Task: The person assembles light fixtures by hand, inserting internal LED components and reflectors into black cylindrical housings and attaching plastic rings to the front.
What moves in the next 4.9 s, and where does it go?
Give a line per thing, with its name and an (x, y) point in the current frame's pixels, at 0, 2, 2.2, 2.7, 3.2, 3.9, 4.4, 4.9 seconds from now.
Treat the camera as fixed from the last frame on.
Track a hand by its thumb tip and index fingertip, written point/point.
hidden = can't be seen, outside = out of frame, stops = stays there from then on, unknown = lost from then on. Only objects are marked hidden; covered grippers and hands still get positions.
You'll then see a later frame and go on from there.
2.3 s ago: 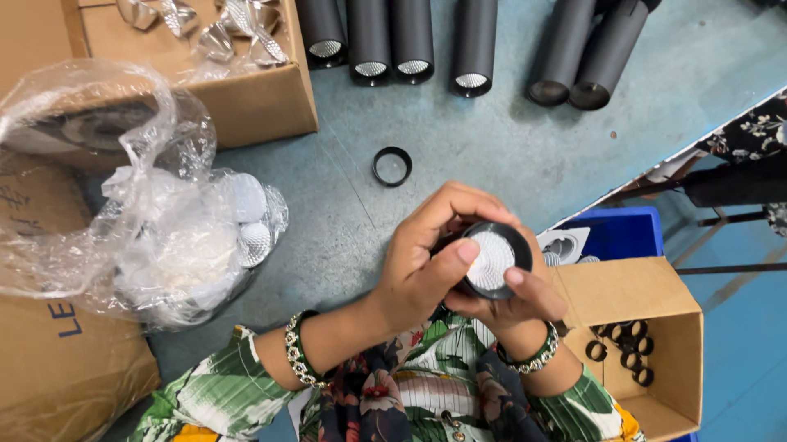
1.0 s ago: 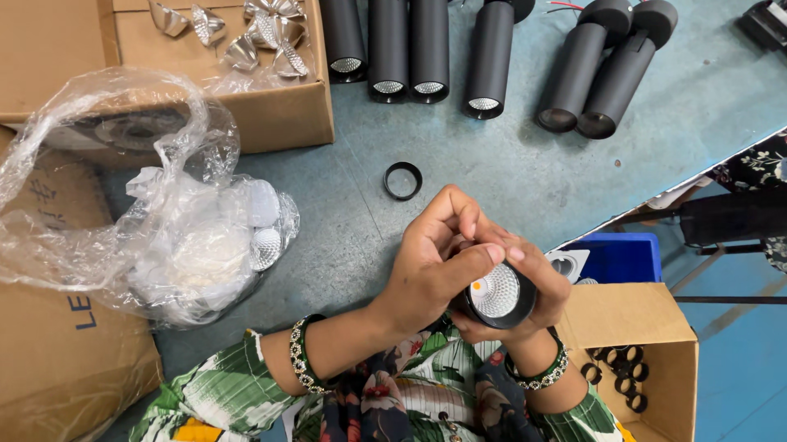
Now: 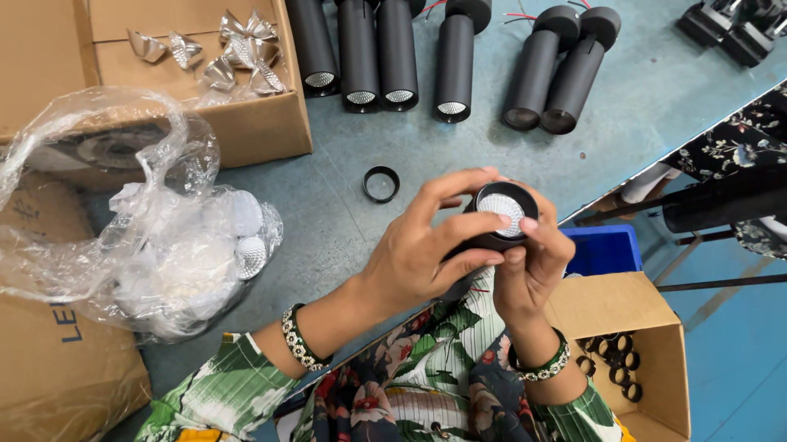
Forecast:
black cylindrical light fixture with reflector: (497, 223) (473, 246) (468, 249) (476, 241) (467, 327) (472, 341) (425, 268) (429, 261)
left hand: (498, 263)/(495, 218) (475, 275)/(472, 249) (467, 279)/(467, 254) (479, 261)/(483, 200) (478, 341)/(473, 281) (467, 322)/(474, 299) (435, 242)/(445, 227) (419, 239)/(425, 223)
right hand: (511, 251)/(527, 222) outside outside (427, 274)/(440, 242) (453, 379)/(463, 315) (451, 386)/(464, 322) (403, 293)/(413, 227) (426, 310)/(461, 264)

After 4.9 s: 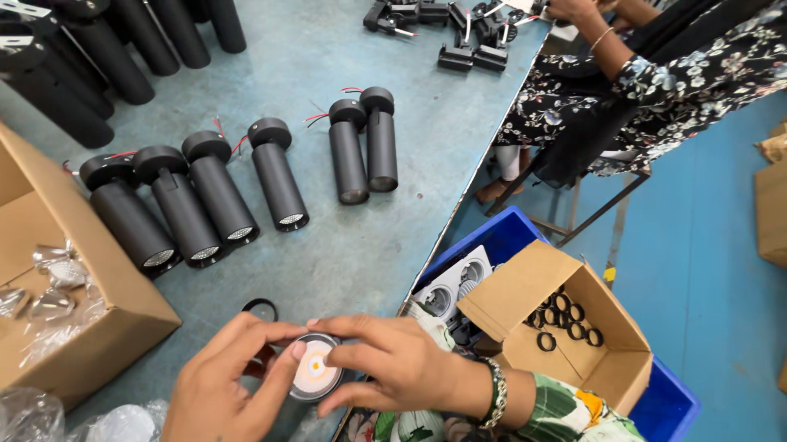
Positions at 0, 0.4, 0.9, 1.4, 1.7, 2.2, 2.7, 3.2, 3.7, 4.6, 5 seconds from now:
black cylindrical light fixture with reflector: (312, 366) (306, 356) (315, 355) (320, 355) (317, 350) (311, 344) (313, 351) (321, 353) (332, 368) (334, 350) (355, 341)
left hand: (298, 349)/(300, 330) (290, 337)/(290, 328) (294, 343)/(302, 321) (302, 333)/(307, 321) (297, 335)/(308, 311) (319, 388)/(307, 356) (315, 391)/(311, 375) (326, 402)/(315, 378) (321, 405)/(304, 394) (320, 398)/(315, 382) (386, 374)/(349, 315)
right hand: (326, 415)/(334, 357) (317, 394)/(329, 360) (330, 381)/(338, 332) (331, 381)/(342, 349) (344, 365)/(359, 305) (335, 367)/(333, 332) (334, 370)/(334, 348) (350, 375)/(347, 347) (371, 345)/(357, 347) (347, 384)/(327, 317) (394, 349)/(380, 320)

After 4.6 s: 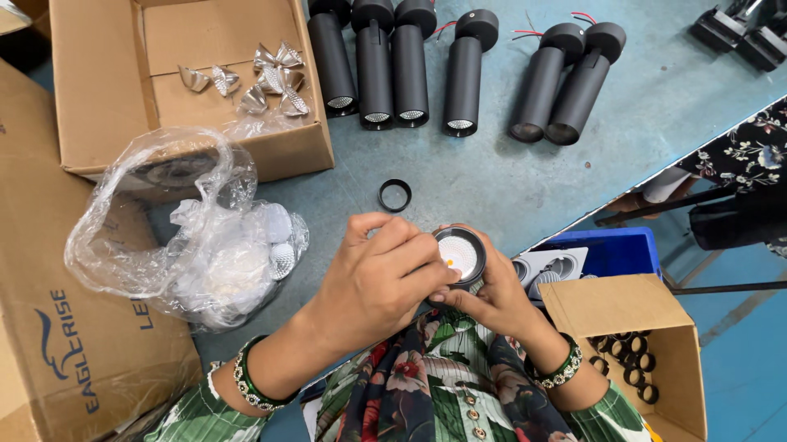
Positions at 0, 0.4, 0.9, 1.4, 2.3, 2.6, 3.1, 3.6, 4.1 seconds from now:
black cylindrical light fixture with reflector: (454, 259) (478, 261) (498, 281) (485, 268) (450, 254) (448, 253) stops
left hand: (440, 287)/(445, 272) (493, 303)/(483, 236) (512, 314)/(495, 249) (499, 306)/(489, 242) (438, 286)/(464, 228) (438, 287)/(462, 228) (436, 284)/(460, 227) (444, 283)/(446, 213) (439, 285)/(447, 218)
right hand: (437, 296)/(448, 230) (503, 288)/(495, 258) (513, 269)/(505, 256) (517, 259)/(510, 239) (471, 284)/(475, 276) (472, 280)/(472, 276) (473, 275)/(469, 274) (457, 273)/(457, 264) (455, 275)/(456, 273)

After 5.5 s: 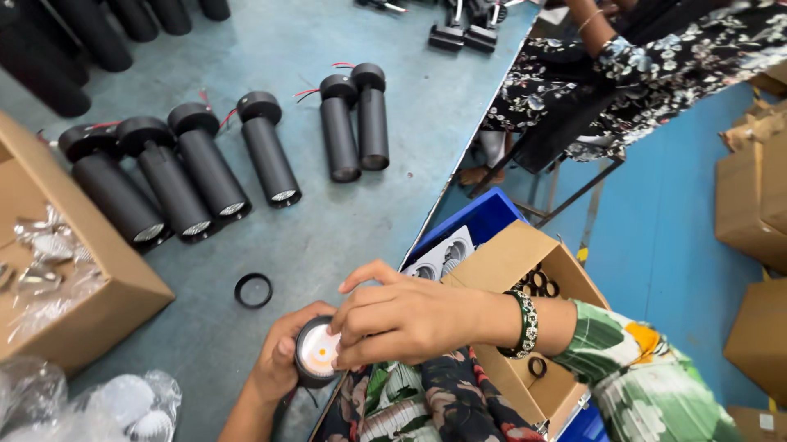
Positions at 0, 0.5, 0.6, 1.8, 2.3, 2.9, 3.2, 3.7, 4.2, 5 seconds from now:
black cylindrical light fixture with reflector: (318, 352) (338, 372) (336, 369) (298, 324) (310, 304) (315, 304) (306, 307) (306, 312) (319, 311) (326, 293)
left hand: (282, 343)/(341, 329) (307, 363)/(360, 345) (306, 361)/(358, 343) (270, 334)/(288, 291) (300, 309)/(289, 282) (310, 313)/(292, 279) (307, 336)/(306, 311) (306, 342)/(304, 321) (324, 341)/(318, 322) (332, 316)/(312, 286)
right hand: (364, 363)/(346, 365) (379, 390)/(389, 382) (376, 389)/(378, 381) (336, 357)/(328, 302) (322, 313)/(310, 272) (328, 314)/(311, 273) (318, 330)/(321, 299) (321, 340)/(331, 312) (339, 340)/(346, 309) (295, 316)/(304, 273)

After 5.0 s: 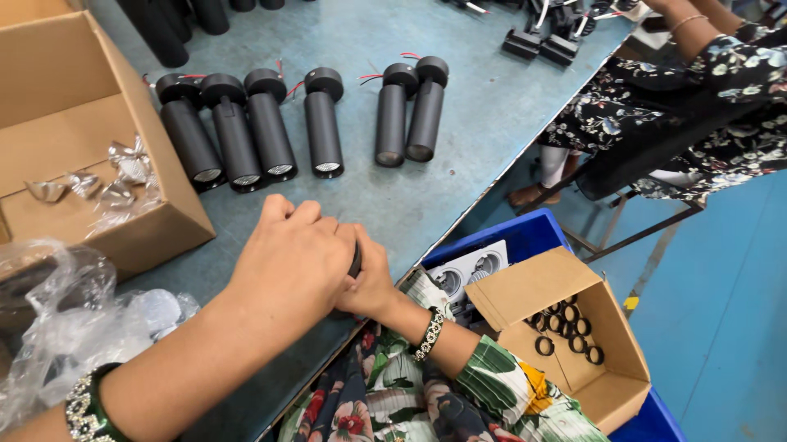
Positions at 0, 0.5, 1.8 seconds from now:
black cylindrical light fixture with reflector: (348, 260) (341, 270) (364, 277)
left hand: (348, 281)/(335, 249) (335, 297)/(328, 261) (342, 301)/(353, 283)
right hand: (317, 277)/(332, 240) (320, 285)/(331, 241) (332, 293)/(353, 255)

